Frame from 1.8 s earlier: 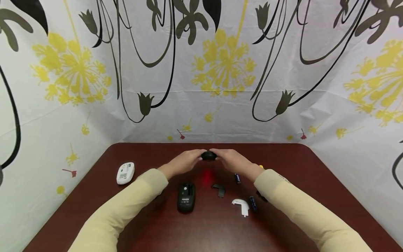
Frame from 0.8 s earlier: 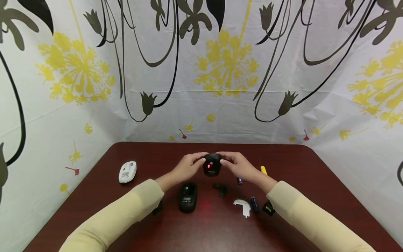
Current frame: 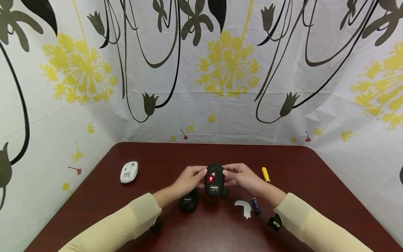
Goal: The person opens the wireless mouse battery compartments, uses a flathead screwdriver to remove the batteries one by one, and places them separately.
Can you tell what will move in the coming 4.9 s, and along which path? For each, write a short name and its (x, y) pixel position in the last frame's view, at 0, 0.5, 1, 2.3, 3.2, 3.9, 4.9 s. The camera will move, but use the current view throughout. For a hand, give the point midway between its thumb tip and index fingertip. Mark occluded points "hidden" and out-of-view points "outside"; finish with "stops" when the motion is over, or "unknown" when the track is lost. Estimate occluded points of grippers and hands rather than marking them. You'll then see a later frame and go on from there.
black wireless mouse: (214, 181) (214, 186) (214, 189) (213, 193) (214, 195) (212, 195) (212, 197)
black battery cover: (216, 168) (216, 173) (216, 177) (215, 179) (216, 180) (215, 175) (219, 163)
left hand: (213, 170) (215, 177) (217, 183) (215, 186) (216, 188) stops
right hand: (224, 171) (224, 177) (223, 181) (217, 181) (216, 184) (215, 178) (222, 162)

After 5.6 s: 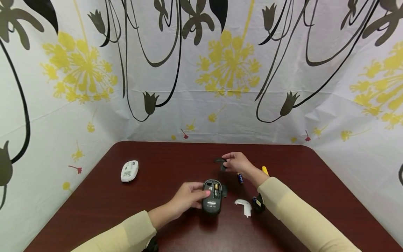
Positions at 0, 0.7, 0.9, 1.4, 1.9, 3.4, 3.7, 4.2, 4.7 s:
right hand: (227, 161) (227, 165) (227, 166) (226, 167) (226, 168) (227, 168) (228, 164) (235, 154) (252, 151)

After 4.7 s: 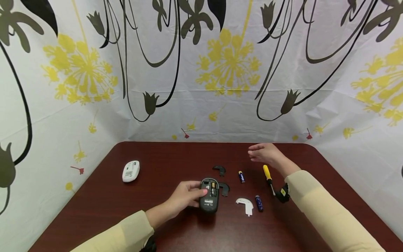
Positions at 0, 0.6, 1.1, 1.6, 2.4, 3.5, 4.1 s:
yellow-handled flathead screwdriver: (269, 178) (269, 178) (269, 178) (268, 179) (268, 178) (269, 169) (261, 164)
right hand: (253, 150) (270, 157) (273, 164) (271, 168) (268, 168) (268, 154) (259, 148)

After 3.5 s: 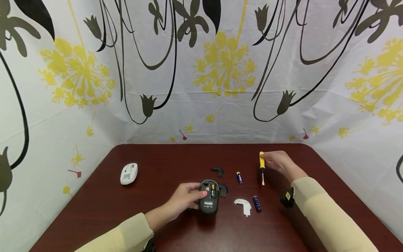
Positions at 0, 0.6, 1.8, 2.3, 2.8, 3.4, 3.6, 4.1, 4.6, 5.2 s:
black wireless mouse: (208, 197) (208, 197) (210, 197) (210, 196) (211, 197) (210, 198) (210, 199) (212, 202) stops
yellow-handled flathead screwdriver: (262, 167) (251, 162) (229, 161) (223, 167) (218, 176) (217, 176) (219, 174) (225, 167) (227, 168) (226, 171)
black and copper battery: (213, 191) (213, 191) (213, 190) (213, 191) (214, 191) (214, 193) (214, 193) (216, 197) stops
right hand: (264, 154) (256, 148) (238, 147) (231, 155) (222, 173) (220, 171) (222, 165) (230, 154) (232, 157) (233, 161)

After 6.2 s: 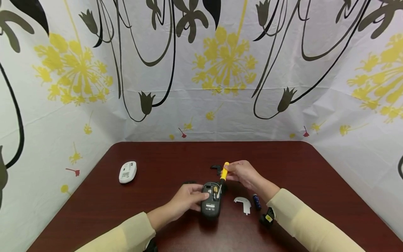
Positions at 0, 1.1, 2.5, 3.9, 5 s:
yellow-handled flathead screwdriver: (223, 178) (225, 162) (223, 166) (221, 176) (230, 164)
right hand: (229, 166) (232, 148) (227, 152) (227, 164) (236, 151)

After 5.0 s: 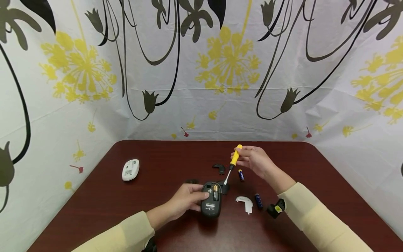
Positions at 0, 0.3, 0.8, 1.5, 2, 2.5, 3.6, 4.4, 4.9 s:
yellow-handled flathead screwdriver: (233, 163) (242, 159) (259, 155) (270, 163) (276, 172) (275, 175) stops
right hand: (239, 150) (249, 145) (265, 143) (273, 151) (277, 159) (276, 164) (277, 167) (278, 168) (280, 164)

